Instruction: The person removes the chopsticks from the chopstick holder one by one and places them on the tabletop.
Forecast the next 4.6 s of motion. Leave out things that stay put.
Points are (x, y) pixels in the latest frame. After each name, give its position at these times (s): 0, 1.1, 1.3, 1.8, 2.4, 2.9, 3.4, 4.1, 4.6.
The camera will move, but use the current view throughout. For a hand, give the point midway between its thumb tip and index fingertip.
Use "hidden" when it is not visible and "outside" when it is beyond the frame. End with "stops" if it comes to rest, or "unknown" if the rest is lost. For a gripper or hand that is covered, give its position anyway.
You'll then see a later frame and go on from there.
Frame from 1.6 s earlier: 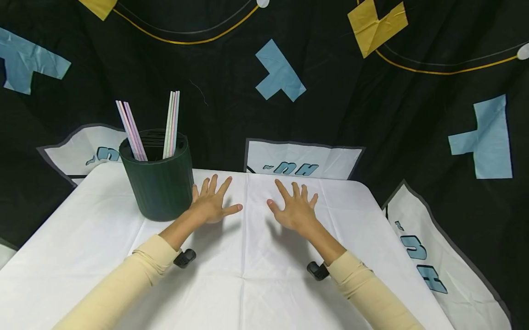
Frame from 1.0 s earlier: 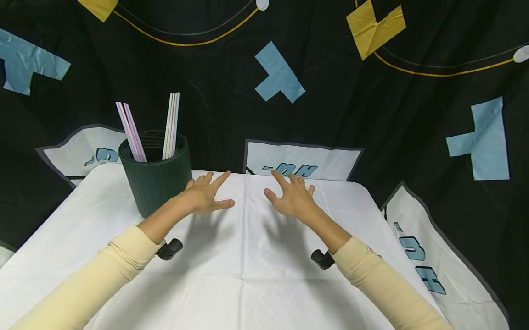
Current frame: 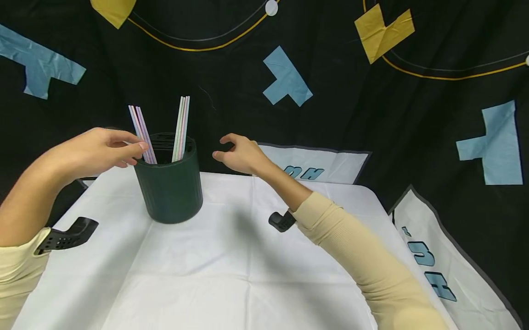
dark green chopstick holder: (169, 182) (168, 180) (168, 181) (171, 182) (193, 186) (230, 192) (252, 194) stops
light blue chopstick: (184, 138) (185, 137) (185, 137) (188, 138) (213, 144) (255, 151) (280, 155) stops
pink chopstick: (182, 138) (182, 137) (183, 137) (185, 138) (210, 144) (252, 151) (278, 154) stops
pale green chopstick: (180, 138) (180, 137) (180, 137) (183, 138) (208, 144) (250, 151) (276, 154) stops
pale green chopstick: (177, 138) (177, 137) (177, 137) (180, 138) (206, 144) (247, 151) (272, 154) stops
left hand: (145, 147) (135, 146) (139, 145) (142, 147) (168, 153) (208, 160) (232, 164) (235, 157) (234, 157)
right hand: (219, 149) (191, 143) (194, 147) (195, 147) (219, 155) (257, 161) (281, 165) stops

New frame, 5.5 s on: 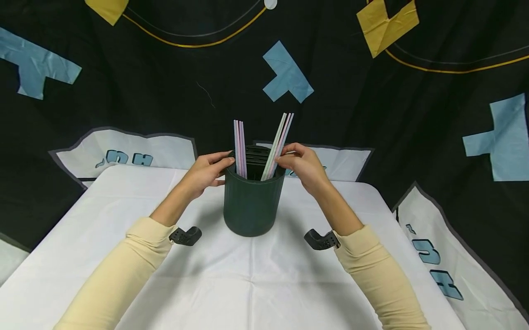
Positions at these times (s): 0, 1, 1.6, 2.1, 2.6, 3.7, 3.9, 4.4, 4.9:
light blue chopstick: (280, 153) (300, 125) (337, 145) (351, 186) (353, 211) (355, 228) stops
right hand: (279, 156) (303, 122) (342, 135) (353, 178) (352, 202) (354, 216) (354, 216) (355, 211) (338, 180)

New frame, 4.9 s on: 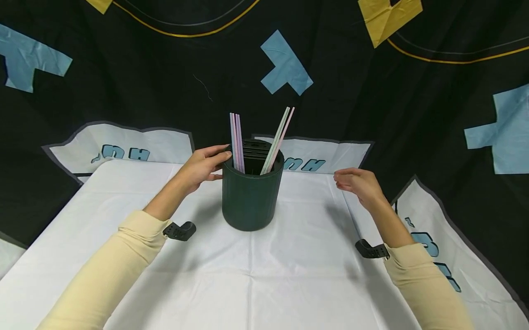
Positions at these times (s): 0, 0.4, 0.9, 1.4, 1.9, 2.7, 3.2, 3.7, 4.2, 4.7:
pink chopstick: (279, 146) (279, 146) (279, 146) (279, 147) (278, 146) (302, 119) (337, 126) (353, 165) (352, 201) (348, 215)
right hand: (338, 175) (310, 154) (284, 145) (279, 151) (278, 152) (306, 115) (340, 120) (355, 154) (351, 190) (347, 205)

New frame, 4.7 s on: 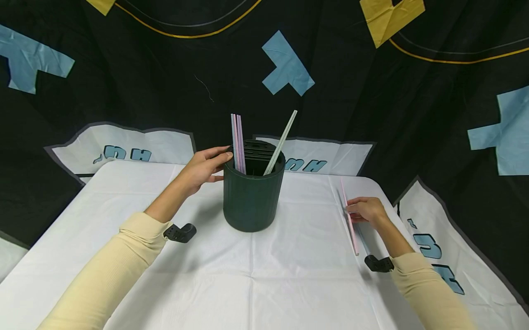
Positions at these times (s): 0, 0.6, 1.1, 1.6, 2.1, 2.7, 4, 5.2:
pale green chopstick: (279, 148) (279, 148) (279, 148) (279, 148) (279, 148) (279, 148) (289, 139) (329, 151)
right hand: (348, 206) (348, 211) (349, 211) (349, 201) (330, 170) (296, 152) (292, 138) (335, 138)

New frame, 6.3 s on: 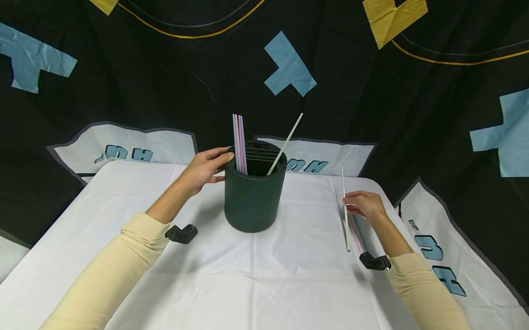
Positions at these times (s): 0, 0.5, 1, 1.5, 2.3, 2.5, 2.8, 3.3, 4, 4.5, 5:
pale green chopstick: (345, 209) (345, 219) (344, 222) (346, 229) stops
pale green chopstick: (282, 149) (282, 149) (282, 149) (282, 149) (282, 149) (282, 149) (282, 150) (287, 144) (326, 125) (346, 146) (342, 183)
right hand: (346, 197) (345, 206) (344, 210) (345, 204) (295, 149) (288, 149) (283, 151) (289, 144) (335, 115) (351, 134) (344, 172)

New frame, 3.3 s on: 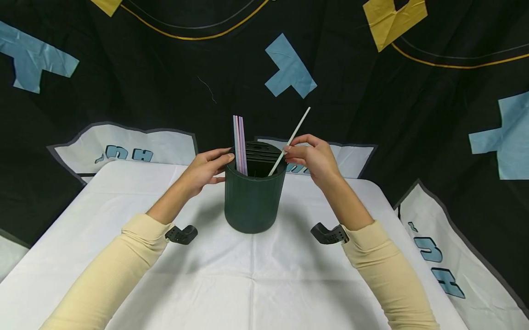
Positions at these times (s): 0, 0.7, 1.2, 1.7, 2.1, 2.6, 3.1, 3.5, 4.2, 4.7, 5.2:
pale green chopstick: (288, 145) (326, 126) (346, 147) (342, 185) (339, 207) (339, 219) (340, 224) (339, 225) (341, 231) stops
right hand: (289, 145) (335, 116) (351, 136) (343, 173) (339, 194) (339, 206) (338, 210) (338, 211) (343, 198) (321, 161) (280, 143)

